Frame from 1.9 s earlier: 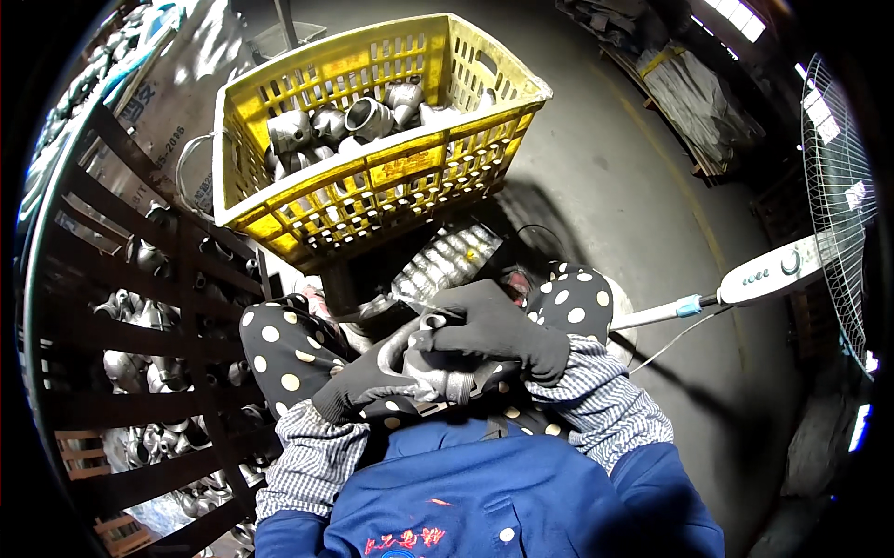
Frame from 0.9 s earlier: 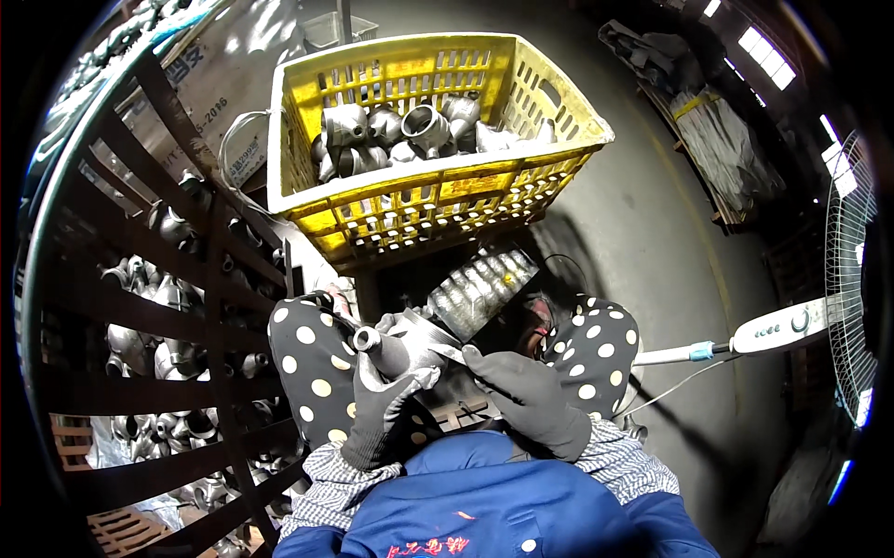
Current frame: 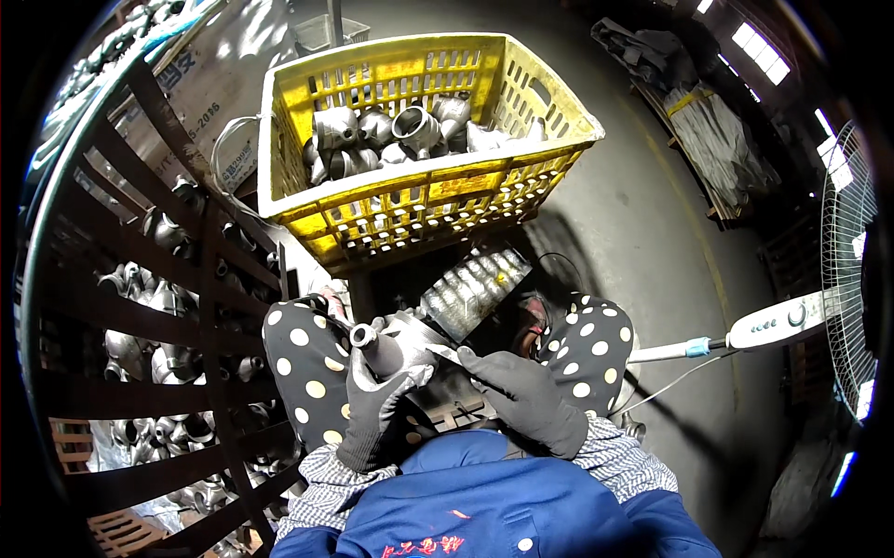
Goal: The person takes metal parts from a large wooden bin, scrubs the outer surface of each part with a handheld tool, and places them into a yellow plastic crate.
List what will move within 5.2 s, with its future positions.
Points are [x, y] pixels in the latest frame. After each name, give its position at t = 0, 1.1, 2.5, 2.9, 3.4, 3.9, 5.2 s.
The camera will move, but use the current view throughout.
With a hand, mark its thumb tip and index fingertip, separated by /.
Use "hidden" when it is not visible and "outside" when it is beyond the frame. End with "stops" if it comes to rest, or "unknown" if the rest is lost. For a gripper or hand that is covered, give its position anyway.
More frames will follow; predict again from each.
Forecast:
flat metal hand file: [446, 353] [452, 356] [472, 350] [438, 330] [444, 345] [501, 320] [477, 338]
silver cast metal housing with spout: [397, 346] [400, 349] [430, 364] [413, 358] [407, 343] [141, 103] hidden
left hand: [415, 373]/[378, 330] [421, 377]/[377, 330] [450, 389]/[407, 332] [438, 383]/[399, 332] [423, 371]/[406, 335] [153, 216]/[150, 162] [327, 105]/[322, 121]
right hand: [482, 384]/[466, 357] [483, 383]/[471, 356] [452, 364]/[452, 357] [470, 374]/[444, 339] [478, 386]/[461, 356] [511, 350]/[500, 332] [488, 357]/[476, 342]

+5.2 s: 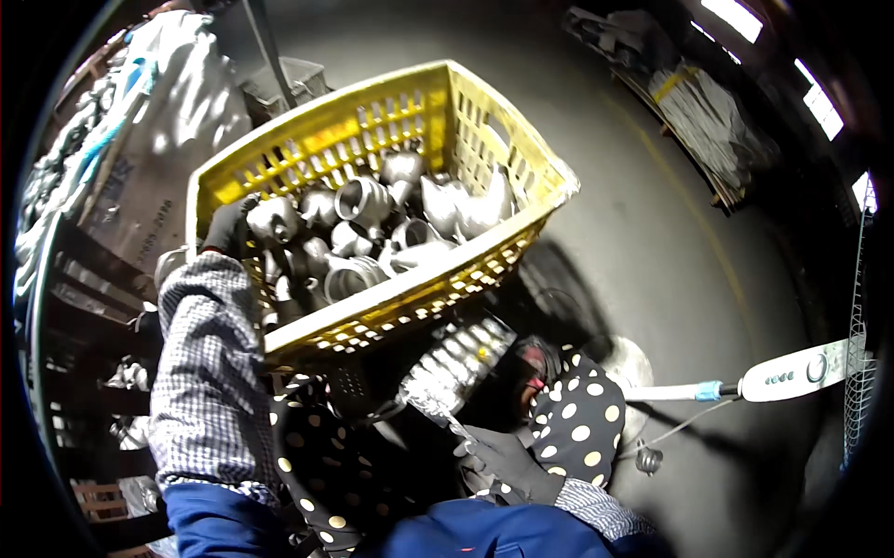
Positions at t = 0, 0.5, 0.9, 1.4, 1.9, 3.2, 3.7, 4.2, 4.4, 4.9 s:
flat metal hand file: [455, 425] [461, 425] [497, 390] [491, 423] [464, 441] [407, 473] stops
silver cast metal housing with spout: [274, 219] [268, 190] [356, 437] [446, 471] [443, 467] [395, 434] stops
left hand: [259, 193]/[261, 208] [233, 178]/[243, 171] [302, 434]/[311, 403] [411, 495]/[415, 472] [423, 500]/[430, 479] [391, 487]/[389, 467] stops
right hand: [467, 446]/[456, 428] [466, 441]/[454, 426] [492, 429]/[470, 417] [473, 461]/[460, 440] [465, 466]/[458, 430] [447, 495]/[421, 476] [448, 493]/[426, 472] [441, 494]/[419, 474] [446, 495]/[422, 477] [450, 493]/[422, 477]

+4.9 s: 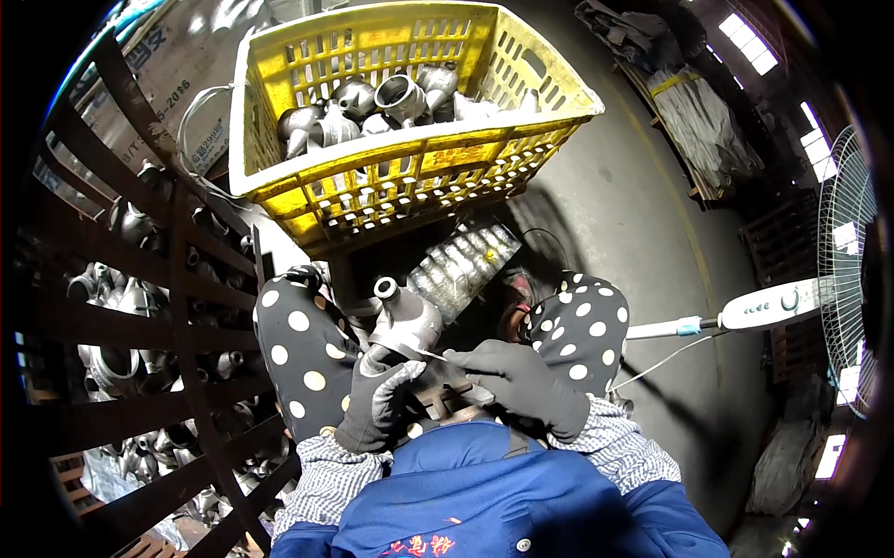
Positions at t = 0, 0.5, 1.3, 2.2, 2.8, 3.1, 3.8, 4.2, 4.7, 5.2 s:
flat metal hand file: [432, 354] [430, 357] [434, 346] [420, 365] [439, 367] [436, 372] [477, 321] [479, 320] [517, 286] [521, 279]
silver cast metal housing with spout: [407, 321] [405, 320] [409, 321] [417, 327] [419, 326] [423, 331] [432, 360] [445, 363] [463, 349] [454, 324]
left hand: [411, 362]/[412, 347] [411, 363]/[410, 347] [416, 363]/[415, 347] [412, 370]/[413, 351] [416, 368]/[418, 346] [411, 369]/[416, 348] [426, 369]/[425, 356] [439, 384]/[438, 364] [428, 354]/[425, 338] [404, 330]/[412, 324]
right hand: [476, 375]/[450, 353] [466, 383]/[447, 358] [470, 375]/[449, 347] [453, 388]/[432, 355] [455, 380]/[438, 357] [450, 382]/[432, 365] [457, 351]/[461, 320] [467, 346]/[463, 320] [496, 319]/[485, 312] [502, 308]/[489, 300]

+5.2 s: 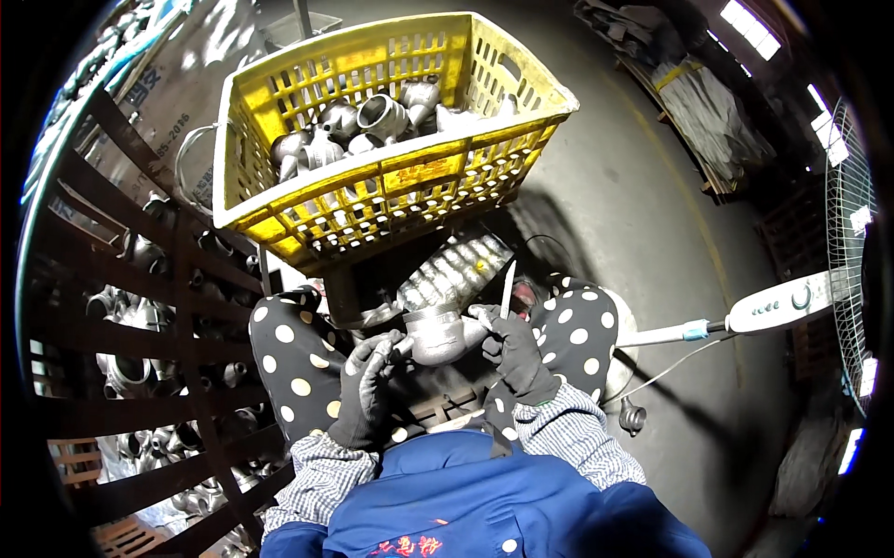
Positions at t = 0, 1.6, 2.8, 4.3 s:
flat metal hand file: [507, 289] [481, 297] [498, 290] [510, 274]
left hand: [384, 343]/[395, 336] [381, 335]/[384, 321] [134, 244]/[127, 231] [426, 350]/[431, 329]
right hand: [488, 318]/[475, 311] [467, 340]/[459, 325] [504, 296]/[501, 283] [521, 284]/[515, 284]

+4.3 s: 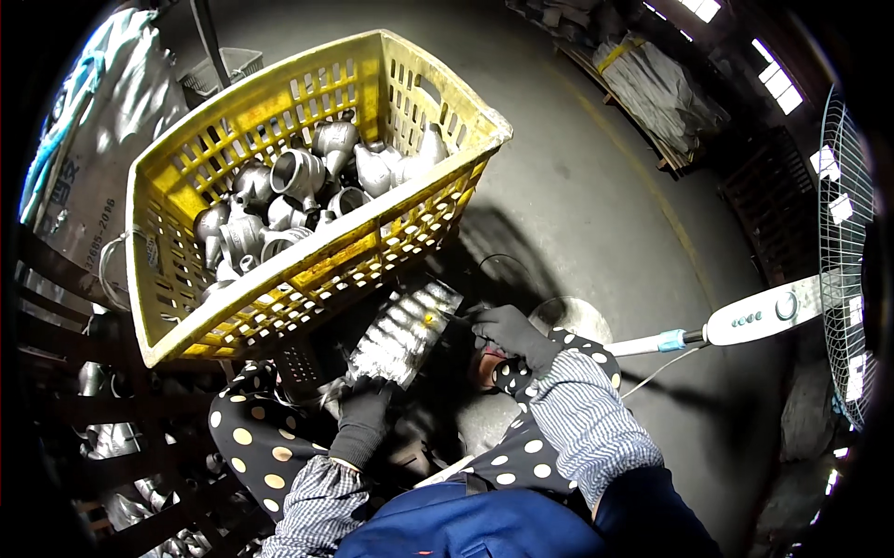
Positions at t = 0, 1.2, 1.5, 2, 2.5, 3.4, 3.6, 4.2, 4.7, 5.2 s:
flat metal hand file: [462, 319] [408, 383] [399, 377] [442, 316] [444, 396] [412, 422] [412, 395] [413, 405] [409, 410] [401, 429]
silver cast metal housing with spout: [422, 158] [426, 176] [425, 179] [186, 254] [380, 441] [387, 462] [381, 473] [349, 465] [342, 424] [325, 427]
left hand: [390, 411]/[391, 389] [431, 148]/[411, 129] [430, 165]/[427, 154] [131, 244]/[139, 227] [321, 423]/[333, 413] [389, 476]/[372, 409] [355, 480]/[368, 416] [307, 444]/[352, 408] [307, 419]/[318, 403] [287, 415]/[318, 394]
right hand: [475, 329]/[470, 329] [433, 390]/[414, 387] [434, 389]/[413, 383] [440, 362]/[420, 353] [421, 434]/[409, 408] [396, 450]/[389, 425] [390, 439]/[376, 420] [395, 437]/[378, 423] [399, 439]/[397, 430] [386, 466]/[375, 450]

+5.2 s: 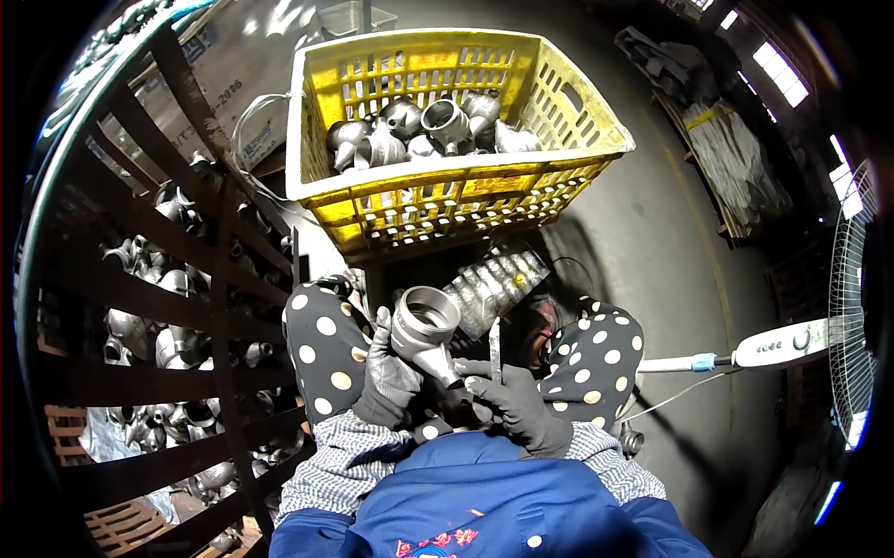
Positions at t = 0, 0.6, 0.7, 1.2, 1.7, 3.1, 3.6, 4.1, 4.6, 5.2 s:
flat metal hand file: [494, 350] [479, 355] [483, 352] [469, 331] [456, 330] [450, 307] [448, 308] [468, 314] [512, 311] [502, 336]
silver cast metal housing with spout: [425, 329] [428, 335] [428, 334] [424, 331] [426, 335] [430, 345] [432, 346] [432, 346] [430, 341] [425, 338]
left hand: [378, 316]/[414, 306] [391, 318]/[433, 312] [392, 316]/[434, 310] [382, 312]/[442, 313] [382, 317]/[436, 315] [395, 324]/[433, 317] [398, 322]/[432, 318] [391, 321]/[430, 317] [391, 314]/[456, 322] [386, 321]/[454, 328]
right hand: [470, 380]/[457, 368] [453, 390]/[440, 371] [458, 385]/[443, 366] [490, 360]/[482, 329] [491, 356]/[475, 327] [450, 343]/[450, 315] [452, 348]/[448, 323] [456, 348]/[450, 325] [482, 333]/[469, 314] [485, 355]/[473, 333]

